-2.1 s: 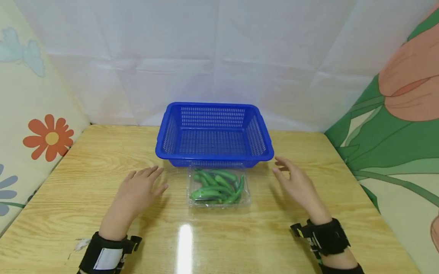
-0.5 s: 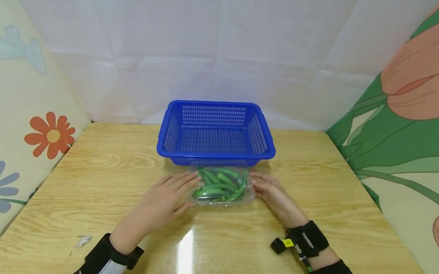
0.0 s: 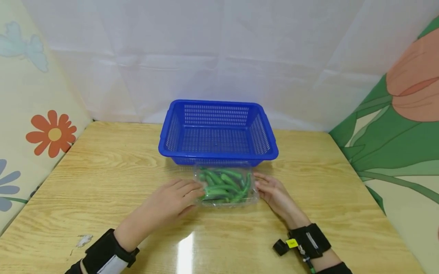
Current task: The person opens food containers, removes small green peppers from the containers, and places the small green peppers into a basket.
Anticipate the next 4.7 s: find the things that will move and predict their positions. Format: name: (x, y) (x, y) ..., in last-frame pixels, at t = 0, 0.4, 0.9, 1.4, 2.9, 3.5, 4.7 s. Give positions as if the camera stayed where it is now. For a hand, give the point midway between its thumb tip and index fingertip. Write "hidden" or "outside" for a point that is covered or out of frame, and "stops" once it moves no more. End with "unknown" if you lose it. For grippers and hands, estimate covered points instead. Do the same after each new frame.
left hand: (209, 199) (212, 199) (215, 199) (215, 197) (215, 194) (215, 194) (221, 189)

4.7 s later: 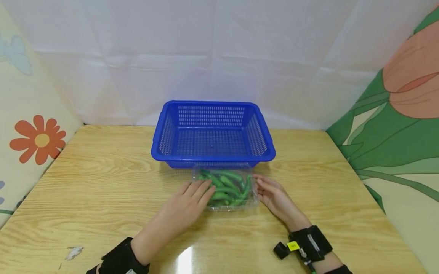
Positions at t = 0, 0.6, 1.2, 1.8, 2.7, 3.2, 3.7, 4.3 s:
left hand: (217, 193) (225, 197) (238, 198) (253, 197) (263, 193) (266, 192) (267, 193) (268, 199)

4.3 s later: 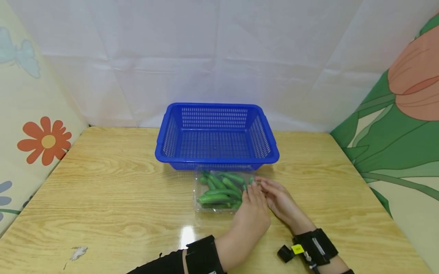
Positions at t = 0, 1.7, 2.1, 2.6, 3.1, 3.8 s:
left hand: (272, 202) (274, 205) (272, 205) (270, 196) (255, 188) (238, 183)

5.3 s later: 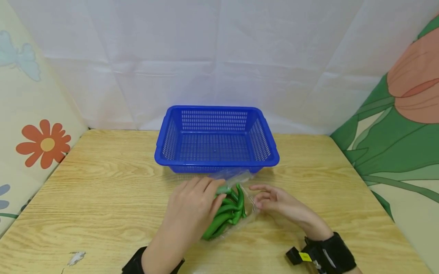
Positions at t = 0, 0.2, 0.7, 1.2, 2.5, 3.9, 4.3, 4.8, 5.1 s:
clear plastic clamshell container: (223, 205) (224, 209) (225, 213) (226, 217) (220, 218) (216, 211) (215, 206) stops
small green pepper: hidden hidden hidden hidden (219, 227) (233, 219) (232, 212) (232, 208) (231, 208)
left hand: (234, 188) (234, 191) (233, 196) (227, 193) (196, 187) (171, 216) (170, 211) stops
right hand: (263, 197) (263, 196) (263, 196) (265, 195) (264, 196) (269, 186) stops

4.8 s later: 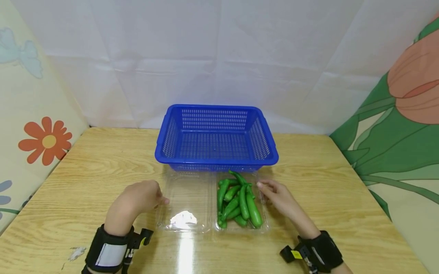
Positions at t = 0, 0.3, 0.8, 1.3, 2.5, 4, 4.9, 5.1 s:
left hand: (171, 206) (171, 207) (175, 199) (197, 184) (230, 204) (229, 208) (228, 209) unknown
right hand: (267, 183) (266, 185) (266, 186) (266, 185) (266, 186) (265, 176) (247, 198) (242, 205)

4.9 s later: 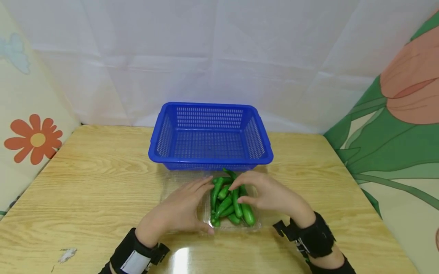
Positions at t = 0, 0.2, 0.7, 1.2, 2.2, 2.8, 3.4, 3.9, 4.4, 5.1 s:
small green pepper: (224, 205) (224, 205) (224, 205) (223, 205) (223, 203) (228, 195) (236, 173) (248, 165) (252, 163) (253, 157)
right hand: (242, 197) (237, 204) (234, 208) (232, 208) (231, 205) (238, 195) (250, 171) (262, 163) (265, 161) (267, 159)

